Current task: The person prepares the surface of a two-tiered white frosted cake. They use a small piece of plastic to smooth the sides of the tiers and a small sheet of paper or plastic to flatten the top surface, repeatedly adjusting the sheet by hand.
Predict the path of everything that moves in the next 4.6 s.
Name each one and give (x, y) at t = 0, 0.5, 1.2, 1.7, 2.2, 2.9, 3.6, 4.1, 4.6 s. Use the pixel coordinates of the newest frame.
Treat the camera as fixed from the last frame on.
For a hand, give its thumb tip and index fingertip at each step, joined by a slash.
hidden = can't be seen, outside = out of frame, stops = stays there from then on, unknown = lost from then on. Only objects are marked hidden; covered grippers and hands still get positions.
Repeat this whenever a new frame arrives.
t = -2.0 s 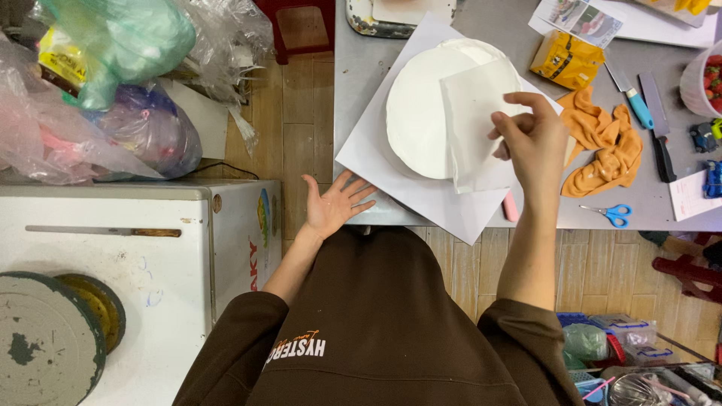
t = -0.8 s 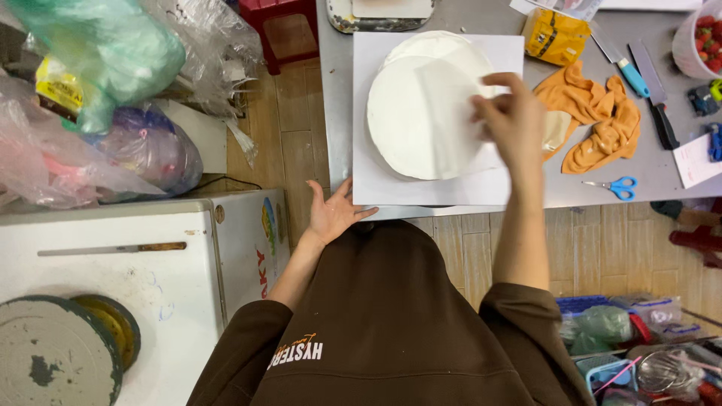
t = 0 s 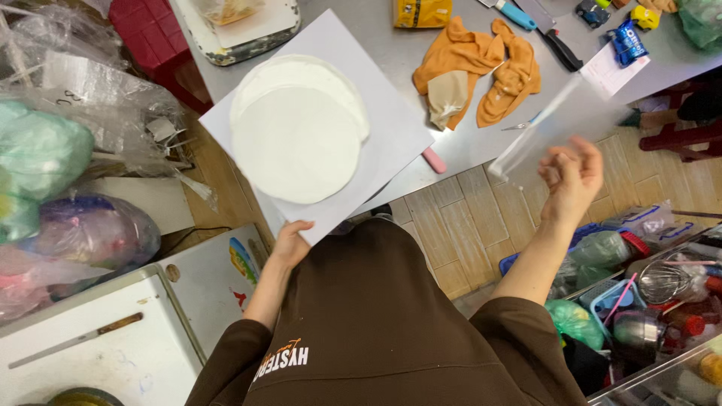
two-tier white frosted cake on square board: (302, 131) (298, 151) (311, 153) (313, 148) (293, 161) (312, 150) (318, 143) (319, 138) (323, 137)
translucent plastic smoothing sheet: (555, 133) (456, 141) (524, 96) (514, 96) stops
pink-handled icing spatula: (431, 157) (431, 157) (431, 157) (408, 118) (458, 76) (430, 179) (431, 141) (434, 156) (477, 155)
left hand: (310, 223)/(316, 207) (321, 242)/(320, 225) (366, 209)/(363, 203) (365, 220)/(356, 201) (335, 239)/(316, 213) (340, 233)/(328, 206) (344, 233)/(332, 211) (331, 227)/(330, 215) (288, 252)/(321, 210)
right hand: (562, 155)/(575, 139) (456, 137)/(454, 120) (528, 97)/(535, 81) (422, 152)/(424, 133) (476, 119)/(468, 92) (488, 176)/(470, 165) (489, 150)/(473, 134) (486, 160)/(471, 147) (490, 164)/(475, 150)

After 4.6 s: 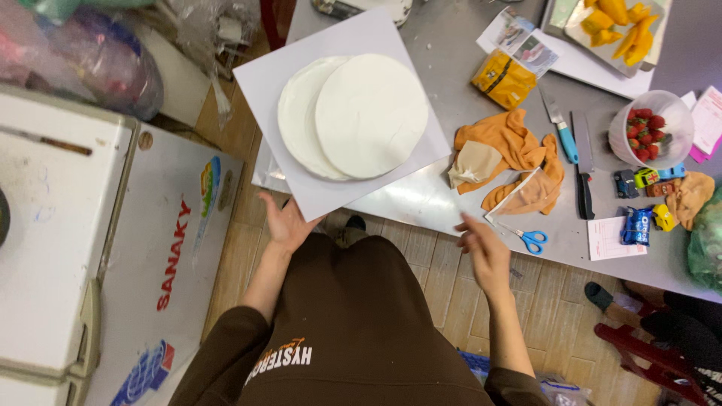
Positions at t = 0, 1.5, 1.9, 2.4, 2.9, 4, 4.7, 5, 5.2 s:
two-tier white frosted cake on square board: (351, 116) (348, 110) (359, 101) (368, 108) stops
translucent plastic smoothing sheet: (523, 196) (531, 196) (507, 159) (505, 170) (534, 209) (505, 249) (526, 231) (555, 223) (567, 216)
pink-handled icing spatula: (460, 205) (483, 179) stops
small beige wiping cloth: (473, 165) (473, 165) (473, 165) (473, 165) (454, 225) (470, 222) (508, 218) (512, 232) (510, 237)
left hand: (257, 193)/(310, 182) (328, 210)/(345, 184) (327, 196)/(342, 173) (354, 249)/(363, 222) (487, 223)/(491, 203) (462, 245)/(473, 236) (506, 228)/(513, 218) (501, 242)/(505, 234) (493, 242)/(500, 237)
right hand: (469, 236)/(465, 217) (538, 203)/(531, 203) (516, 161)/(509, 158) (513, 168)/(506, 169) (547, 213)/(536, 218) (497, 238)/(502, 242) (547, 237)/(537, 237) (570, 229)/(556, 230) (584, 221)/(571, 222)

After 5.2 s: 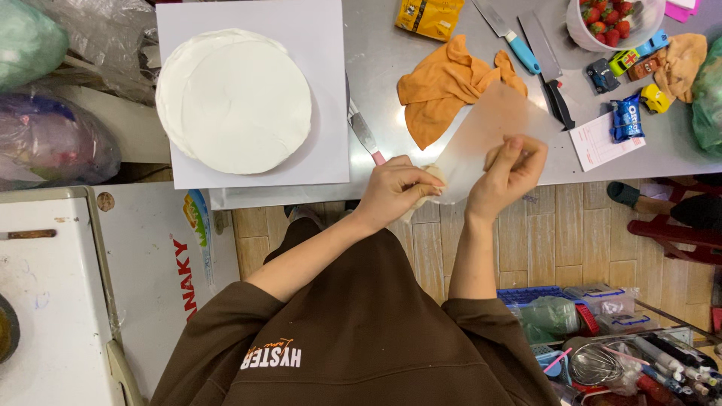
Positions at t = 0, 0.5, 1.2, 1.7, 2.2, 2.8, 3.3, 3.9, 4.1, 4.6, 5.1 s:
two-tier white frosted cake on square board: (241, 99) (241, 99) (241, 99) (232, 99) (218, 93) (215, 67) (205, 66) (205, 85) (201, 85) (207, 88) (217, 92)
translucent plastic smoothing sheet: (492, 142) (505, 134) (335, 143) (314, 145) (302, 124) (375, 19) (415, 57) (310, 47) (298, 43) (301, 58) (320, 89)
small beige wiping cloth: (428, 186) (408, 172) (365, 150) stops
left hand: (436, 191)/(440, 184) (422, 156)/(419, 128) (300, 196)/(289, 173) (303, 198)/(304, 171) (228, 183)/(224, 156) (202, 189)/(242, 165) (218, 198)/(283, 173) (187, 213)/(243, 172) (189, 214)/(243, 174) (201, 212)/(255, 175) (203, 204)/(256, 174)
right hand: (517, 140)/(507, 145) (541, 128)/(532, 132) (356, 122)/(355, 111) (328, 129)/(331, 121) (316, 107)/(321, 97) (385, 7)/outside (407, 105)/(409, 91) (338, 80)/(336, 68) (326, 79)/(324, 68) (324, 100)/(321, 87) (337, 126)/(336, 114)

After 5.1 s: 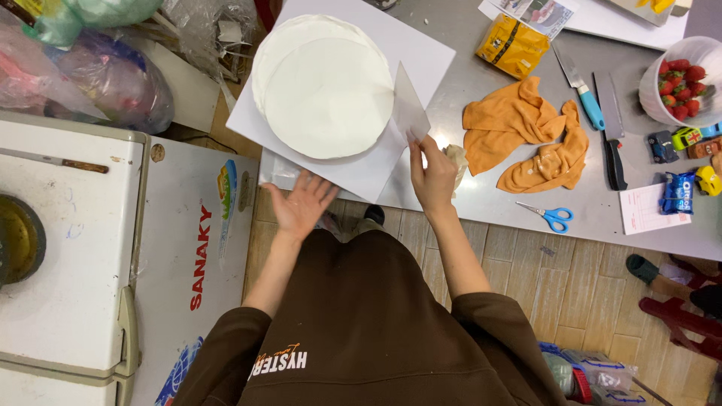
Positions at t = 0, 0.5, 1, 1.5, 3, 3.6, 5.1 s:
two-tier white frosted cake on square board: (328, 88) (328, 91) (326, 89) (337, 94) (349, 68) (344, 56) (366, 48)
translucent plastic smoothing sheet: (408, 105) (422, 100) (399, 116) (408, 135) (523, 161) (510, 187) (523, 229)
small beige wiping cloth: (455, 165) (455, 165) (455, 165) (455, 165) (455, 165) (455, 165) (498, 222)
left hand: (261, 183)/(311, 166) (242, 181)/(297, 161) (243, 182)/(292, 157) (260, 185)/(302, 165) (305, 177)/(322, 164) (332, 158)/(338, 161) (502, 211)/(509, 206)
right hand: (414, 143)/(417, 132) (428, 132)/(433, 120) (402, 151)/(404, 144) (407, 174)/(410, 163) (512, 186)/(523, 178) (526, 198)/(533, 189) (541, 233)/(553, 222)

